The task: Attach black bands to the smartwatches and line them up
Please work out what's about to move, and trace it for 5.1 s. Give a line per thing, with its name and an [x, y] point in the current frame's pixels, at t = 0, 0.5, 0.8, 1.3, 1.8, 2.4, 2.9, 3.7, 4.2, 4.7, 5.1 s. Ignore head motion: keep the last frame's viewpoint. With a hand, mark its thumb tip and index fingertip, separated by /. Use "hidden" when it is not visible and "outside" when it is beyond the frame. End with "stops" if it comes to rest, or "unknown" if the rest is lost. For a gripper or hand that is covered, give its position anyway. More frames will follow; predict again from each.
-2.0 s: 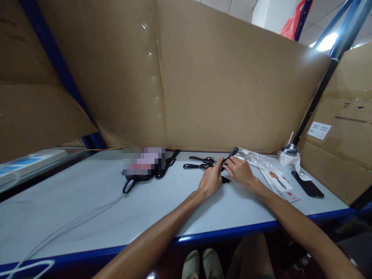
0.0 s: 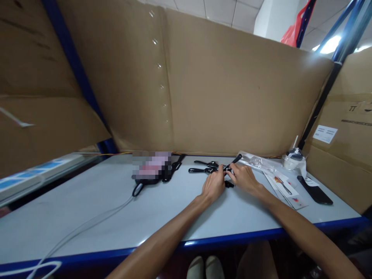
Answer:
black two-handled watch-shaped tool: [227, 168] [226, 170] [226, 170] [227, 162] [236, 160] [235, 165] [235, 170] [220, 170] [218, 172] [217, 173] [214, 173]
left hand: [221, 178]/[224, 167] [220, 180]/[225, 172] [222, 175]/[224, 171] [221, 163]/[218, 167] [227, 168]/[224, 164] [212, 167]/[217, 157] [215, 173]/[218, 169] [200, 176]/[200, 177] [201, 175]/[201, 175] [204, 172]/[205, 167] [209, 177]/[206, 163]
right hand: [228, 172]/[230, 170] [233, 175]/[229, 172] [230, 170]/[230, 171] [230, 166]/[232, 174] [229, 168]/[232, 173] [236, 170]/[238, 173] [232, 175]/[233, 176] [234, 171]/[233, 170] [239, 168]/[237, 169] [242, 166]/[240, 167] [243, 166]/[240, 167]

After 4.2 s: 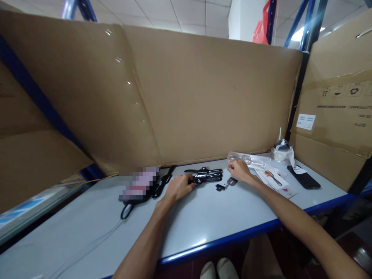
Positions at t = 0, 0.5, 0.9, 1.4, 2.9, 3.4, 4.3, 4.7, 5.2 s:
black two-handled watch-shaped tool: [164, 181] [164, 181] [164, 181] [164, 181] [181, 162] [204, 168] [212, 171] [214, 174] [215, 174]
small gray metal plate: [232, 181] [232, 181] [232, 181] [232, 181] [232, 181] [234, 181] [219, 170] [213, 171] [213, 172]
left hand: [192, 183]/[193, 183] [195, 180]/[195, 174] [201, 184]/[196, 170] [194, 172]/[184, 165] [183, 163]/[184, 166] [207, 169]/[205, 173] [213, 171]/[210, 179] [217, 173]/[213, 180] [217, 173]/[214, 180]
right hand: [229, 168]/[228, 170] [232, 166]/[230, 168] [233, 166]/[231, 167] [232, 166]/[231, 167] [236, 186]/[229, 181] [236, 186]/[235, 179] [219, 172]/[224, 174] [218, 173]/[221, 173] [217, 172]/[221, 172]

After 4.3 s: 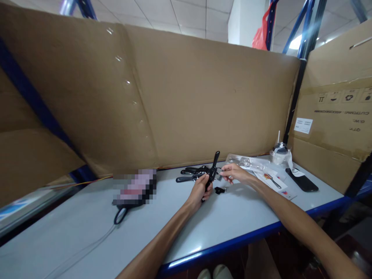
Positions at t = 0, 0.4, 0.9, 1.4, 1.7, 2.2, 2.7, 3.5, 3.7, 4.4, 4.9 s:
black two-handled watch-shaped tool: [212, 173] [214, 176] [215, 176] [212, 175] [210, 174] [205, 173] [208, 172] [208, 174] [208, 174] [210, 177] [211, 181]
small gray metal plate: [220, 172] [214, 173] [213, 174] [211, 174] [209, 172] [203, 172] [206, 171] [206, 172] [206, 172] [209, 175] hidden
small black cap piece: [219, 191] [219, 191] [219, 191] [219, 191] [219, 191] [219, 191] [219, 191] [221, 190] [221, 190] [223, 167] [212, 178]
small silver screw: hidden hidden hidden hidden [225, 189] [228, 181] [229, 182] hidden hidden [227, 182] hidden
right hand: [219, 175]/[224, 177] [218, 176]/[221, 176] [217, 174]/[220, 175] [220, 173]/[222, 174] [226, 187]/[225, 184] [229, 180]/[227, 181] [228, 178]/[226, 179] [223, 195]/[216, 192] [223, 198]/[218, 190] [221, 165]/[221, 166] [218, 181]/[210, 182]

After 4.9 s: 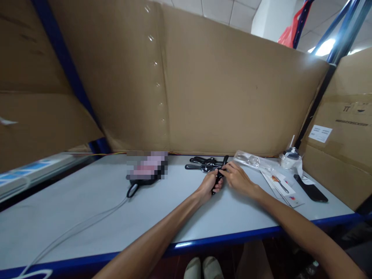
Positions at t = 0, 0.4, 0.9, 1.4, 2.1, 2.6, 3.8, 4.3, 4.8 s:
black two-handled watch-shaped tool: [220, 174] [222, 171] [225, 170] [226, 171] [225, 171] [226, 172] [225, 177] [225, 180] [226, 180]
small silver screw: hidden hidden hidden hidden [237, 176] [237, 174] [226, 172] [225, 175] [226, 175]
left hand: [221, 169]/[221, 174] [223, 170]/[219, 174] [227, 170]/[220, 175] [229, 172]/[221, 177] [228, 172]/[221, 176] [228, 172]/[221, 177] [228, 176]/[224, 178] stops
right hand: [226, 176]/[218, 174] [232, 165]/[225, 164] [235, 180]/[233, 179] [239, 178]/[238, 179] [238, 174]/[237, 177] [239, 178]/[235, 173] [224, 171]/[224, 173] stops

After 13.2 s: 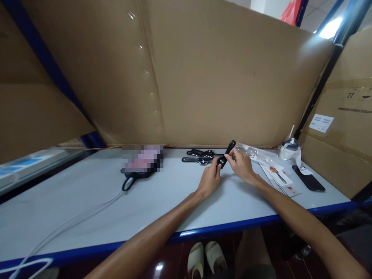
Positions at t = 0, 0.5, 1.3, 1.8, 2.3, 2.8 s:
black two-handled watch-shaped tool: [223, 160] [220, 161] [221, 161] [210, 156] [214, 156] [215, 172]
small black cap piece: [222, 160] hidden hidden [210, 155] [214, 155] [216, 171]
left hand: [220, 165]/[223, 160] [218, 168]/[221, 160] [215, 169]/[220, 160] [215, 157]/[211, 161] [222, 160]/[218, 163] [192, 149]/[195, 154]
right hand: [225, 155]/[228, 159] [222, 160]/[223, 169] [222, 158]/[222, 168] [216, 163]/[220, 173] [216, 166]/[219, 170] [224, 176]/[227, 176]

